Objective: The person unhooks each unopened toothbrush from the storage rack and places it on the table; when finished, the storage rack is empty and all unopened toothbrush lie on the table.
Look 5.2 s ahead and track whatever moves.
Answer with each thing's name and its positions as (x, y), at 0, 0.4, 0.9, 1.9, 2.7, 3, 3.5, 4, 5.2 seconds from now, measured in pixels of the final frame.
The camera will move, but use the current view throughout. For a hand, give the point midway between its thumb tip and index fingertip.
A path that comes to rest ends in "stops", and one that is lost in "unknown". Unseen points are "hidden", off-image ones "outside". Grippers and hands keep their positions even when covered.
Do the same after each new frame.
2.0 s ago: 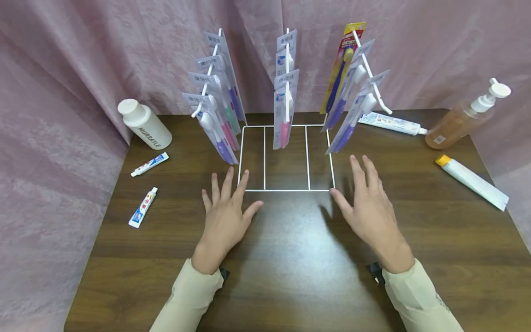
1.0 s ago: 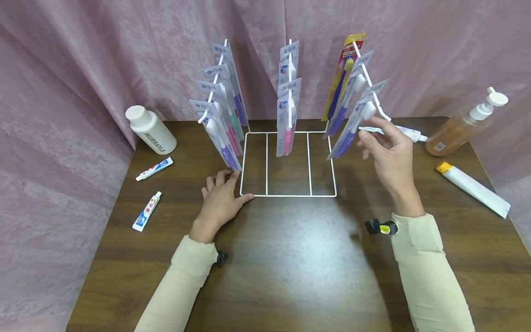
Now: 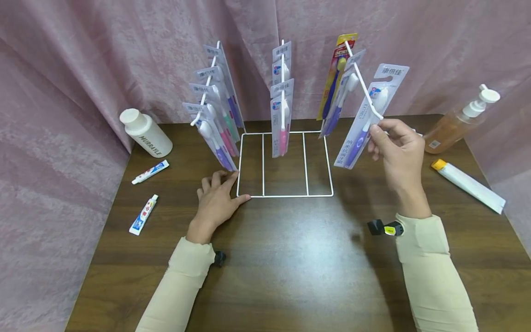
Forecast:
packaged purple toothbrush: (369, 118) (358, 144) (345, 163) (341, 168) stops
packaged purple toothbrush: (339, 100) (339, 100) (339, 100) (339, 100) (339, 100) (340, 98) (339, 99) (347, 97) (361, 148)
right hand: (368, 128) (358, 141) (345, 156) (342, 162) (347, 109) (341, 101) (338, 106) (347, 106) (361, 143)

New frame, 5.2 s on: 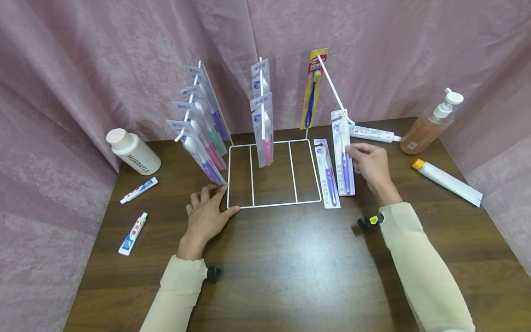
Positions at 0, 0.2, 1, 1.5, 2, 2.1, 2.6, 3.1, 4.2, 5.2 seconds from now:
packaged purple toothbrush: (343, 153) (343, 160) (342, 172) stops
blue toothbrush in yellow pack: (314, 89) (314, 89) (314, 89) (314, 89) (314, 89) (314, 89) (314, 89) (314, 89) (308, 92) (355, 149)
right hand: (343, 148) (342, 153) (341, 165) (342, 166) (343, 166) (343, 167) (344, 167) (335, 131) (307, 99) (355, 141)

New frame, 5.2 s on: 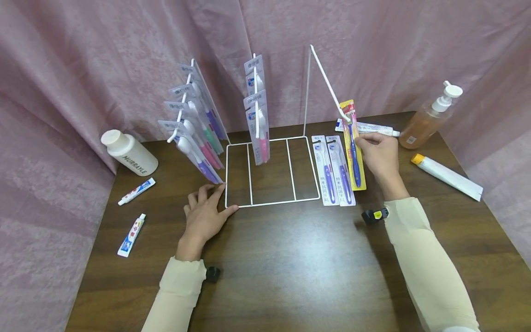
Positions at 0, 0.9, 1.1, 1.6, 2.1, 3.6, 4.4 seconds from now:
blue toothbrush in yellow pack: (353, 146) (357, 170) stops
packaged pink toothbrush: (258, 128) (258, 128) (258, 128) (258, 128) (258, 128) (259, 128) (272, 122)
right hand: (353, 137) (357, 163) (357, 164) (356, 165) (357, 165) (263, 134) (278, 128)

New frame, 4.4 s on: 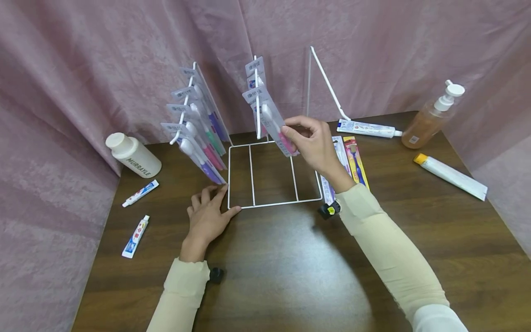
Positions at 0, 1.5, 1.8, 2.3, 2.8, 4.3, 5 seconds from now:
packaged pink toothbrush: (273, 124) (350, 157) (369, 164) (376, 175) (376, 177) (374, 176) (370, 166)
right hand: (280, 129) (349, 148) (367, 155) (375, 167) (375, 170) (375, 169) (310, 131)

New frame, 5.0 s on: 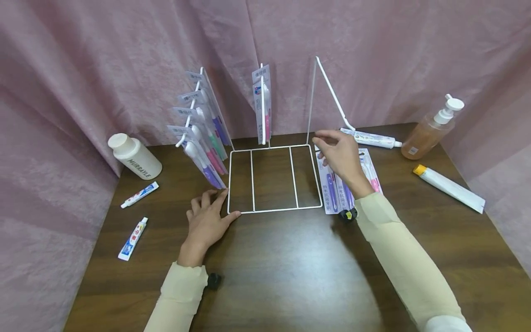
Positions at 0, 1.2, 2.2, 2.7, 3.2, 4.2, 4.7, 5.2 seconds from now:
packaged pink toothbrush: (263, 105) (262, 104) (286, 121) (320, 154) (376, 171) (393, 186) stops
right hand: (312, 137) (265, 109) (290, 123) (320, 148) (373, 158) (390, 174) (393, 177) (393, 177)

